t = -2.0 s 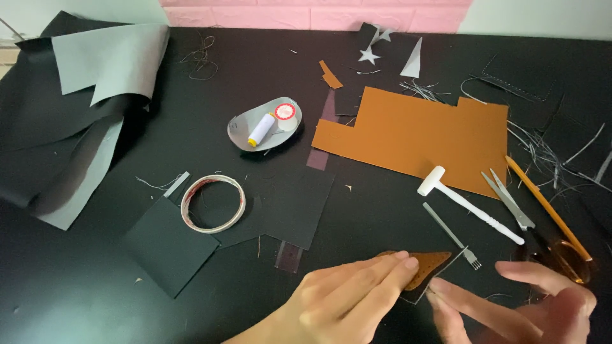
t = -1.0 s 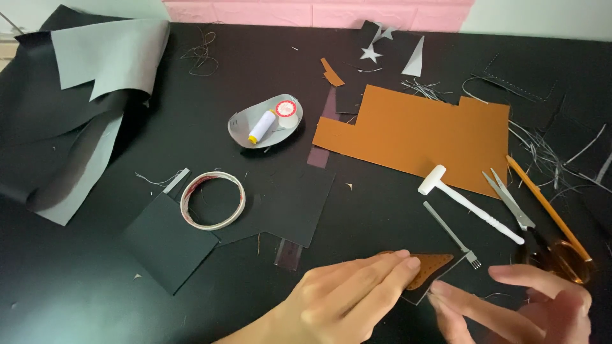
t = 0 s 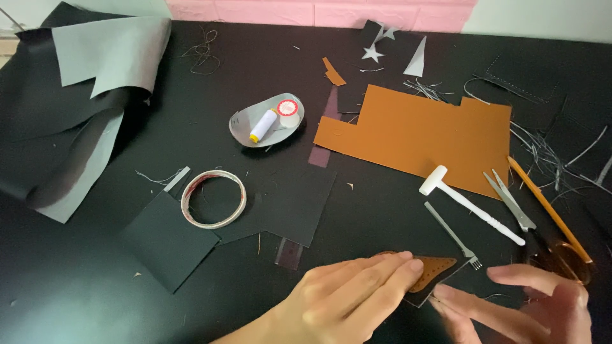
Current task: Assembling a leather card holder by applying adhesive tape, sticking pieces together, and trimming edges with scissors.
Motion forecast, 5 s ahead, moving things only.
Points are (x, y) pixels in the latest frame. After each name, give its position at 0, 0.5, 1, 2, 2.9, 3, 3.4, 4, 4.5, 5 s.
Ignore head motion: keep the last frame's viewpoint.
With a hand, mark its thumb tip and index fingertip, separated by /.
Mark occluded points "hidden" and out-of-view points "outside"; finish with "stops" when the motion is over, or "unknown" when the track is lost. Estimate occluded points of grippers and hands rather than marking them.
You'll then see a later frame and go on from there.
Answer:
stitched leather card holder panel (brown and black, grey back): (427, 276) (427, 274) (428, 277) (431, 289) (431, 287) (431, 287) (432, 289) stops
left hand: (412, 308)/(414, 267) (403, 291)/(414, 265) (402, 294)/(415, 265) (405, 302)/(417, 279) outside/(419, 277) outside/(419, 277) (413, 308)/(419, 280) (423, 325)/(420, 283) (425, 331)/(421, 286) (421, 325)/(422, 286)
right hand: (448, 315)/(569, 260) (439, 312)/(550, 253) (442, 309)/(563, 256) (438, 297)/(442, 288) (441, 305)/(445, 287) (442, 308)/(443, 288) (450, 314)/(443, 295) (443, 301)/(435, 296) (442, 306)/(452, 286) (452, 306)/(451, 294)

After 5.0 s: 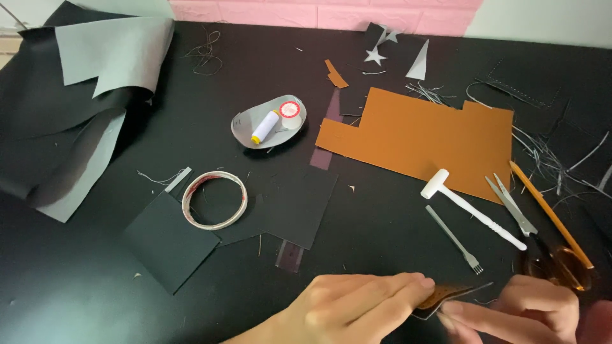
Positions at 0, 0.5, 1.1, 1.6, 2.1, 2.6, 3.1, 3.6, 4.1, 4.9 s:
left hand: (424, 330)/(426, 290) (421, 326)/(425, 290) (414, 328)/(418, 281) outside/(418, 281) outside/(420, 283) (429, 343)/(421, 286) (424, 338)/(422, 289) (426, 343)/(425, 289) (410, 321)/(424, 289) (408, 314)/(423, 289)
right hand: (454, 310)/(453, 298) (449, 313)/(439, 302) (447, 299)/(432, 299) (440, 301)/(434, 301) (440, 309)/(430, 305) (481, 331)/(442, 303) (531, 330)/(448, 312) (577, 325)/(440, 323) (581, 325)/(444, 318) (548, 339)/(442, 315)

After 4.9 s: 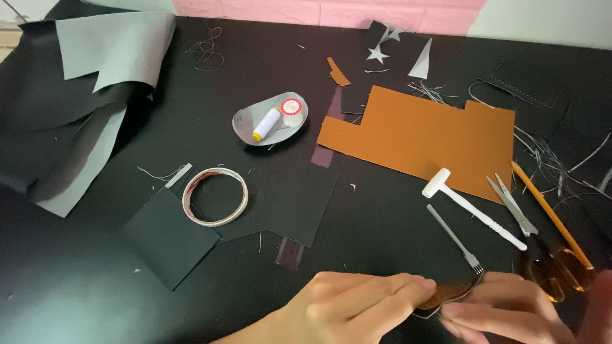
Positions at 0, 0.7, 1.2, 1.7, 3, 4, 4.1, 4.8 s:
stitched leather card holder panel (brown and black, grey back): (439, 294) (439, 294) (435, 289) (426, 286) (401, 308) (392, 295) (389, 296) (386, 301)
left hand: (408, 314)/(423, 290) outside/(425, 290) (415, 322)/(422, 285) (417, 326)/(415, 277) (399, 281)/(394, 263) (385, 269)/(393, 268) (383, 268)/(388, 270) (381, 266)/(384, 263)
right hand: (549, 341)/(441, 316) (449, 316)/(449, 304) (443, 314)/(441, 300) (464, 301)/(605, 234) (451, 268)/(420, 257) (432, 256)/(420, 262) (427, 259)/(421, 270) (424, 259)/(419, 273)

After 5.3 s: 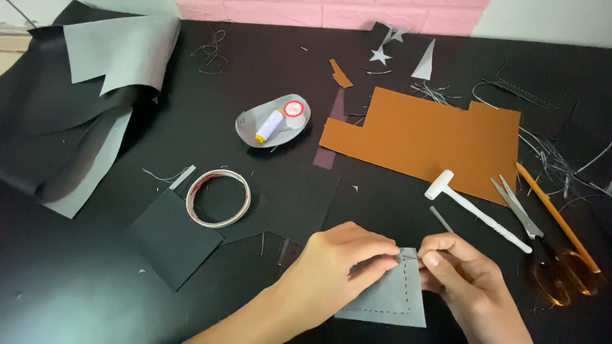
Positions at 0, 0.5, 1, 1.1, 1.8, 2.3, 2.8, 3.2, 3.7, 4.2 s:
stitched leather card holder panel (brown and black, grey back): (384, 290) (393, 288) (396, 289) (395, 289) (395, 279) (399, 271) (403, 283) (410, 284) (407, 275) (414, 249)
left hand: (389, 262)/(397, 257) (387, 262)/(383, 262) (381, 261)/(378, 261) (379, 263)/(375, 264) (377, 261)/(369, 258) (393, 267)/(374, 247) (388, 261)/(387, 260) (382, 272)/(388, 264) (387, 255)/(383, 260) (409, 264)/(414, 264)
right hand: (427, 254)/(420, 269) (426, 253)/(417, 264) (422, 251)/(410, 258) (425, 249)/(413, 256) (415, 264)/(427, 250) (428, 261)/(433, 237) (416, 270)/(407, 245) (426, 257)/(421, 263) (438, 250)/(430, 248) (423, 267)/(423, 249)

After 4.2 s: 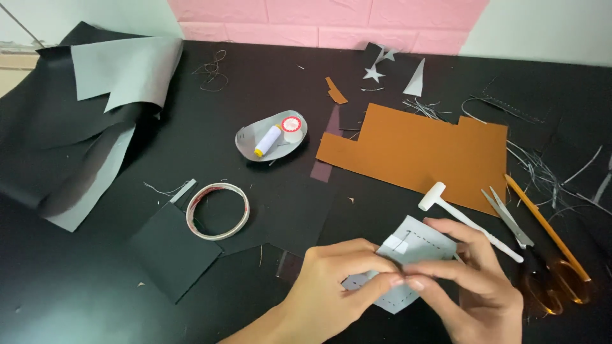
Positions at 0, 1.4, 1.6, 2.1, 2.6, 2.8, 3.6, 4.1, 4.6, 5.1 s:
stitched leather card holder panel (brown and black, grey back): (404, 260) (366, 271) (367, 276) (359, 284) (353, 289) (351, 291) (347, 283) (347, 286) (347, 284) (349, 281)
scissors with amber handles: (529, 247) (530, 248) (532, 245) (443, 323) (414, 315) (411, 313) (402, 294) (402, 296) (397, 290) (485, 202)
left hand: (399, 275)/(403, 274) (346, 252)/(354, 239) (333, 248)/(351, 246) (347, 243)/(343, 245) (340, 251)/(334, 256) (336, 254)/(329, 258) (334, 256)/(329, 260) (331, 257)/(329, 261) (331, 254)/(329, 258) (260, 228)/(295, 177)
right hand: (413, 277)/(412, 260) (552, 295)/(569, 270) (547, 288)/(541, 276) (377, 333)/(379, 340) (436, 321)/(424, 333) (430, 321)/(423, 338) (418, 315)/(435, 335) (408, 321)/(427, 331) (401, 310)/(428, 325) (504, 238)/(513, 220)

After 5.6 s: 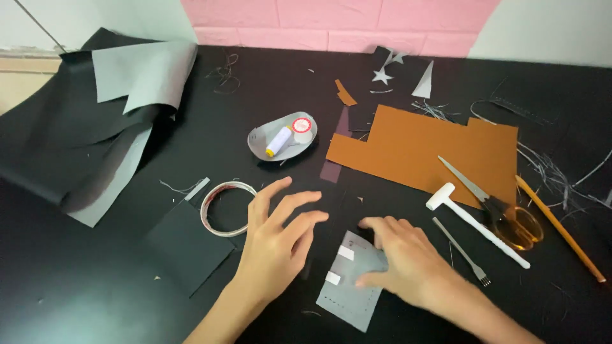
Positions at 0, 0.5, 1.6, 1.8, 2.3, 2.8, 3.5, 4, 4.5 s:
stitched leather card holder panel (brown and black, grey back): (354, 281) (398, 175) (440, 162) (440, 140) (445, 136) (475, 127) (449, 146) (455, 135) (442, 133)
small white tape strip: (333, 278) (362, 157) (457, 105) (451, 102) (451, 108) (446, 121) (398, 39) (418, 142) (440, 123)
left hand: (307, 218)/(323, 217) (376, 172)/(379, 160) (433, 129)/(426, 145) (429, 127)/(421, 145) (430, 134)/(427, 145) (433, 130)/(427, 154) (370, 70)/(377, 86) (407, 125)/(430, 134) (419, 111)/(436, 92)
right hand: (359, 283)/(365, 230) (423, 176)/(407, 161) (426, 191)/(432, 160) (435, 158)/(432, 158) (436, 138)/(436, 159) (441, 151)/(434, 172) (468, 160)/(421, 188) (442, 169)/(475, 89) (441, 160)/(425, 135)

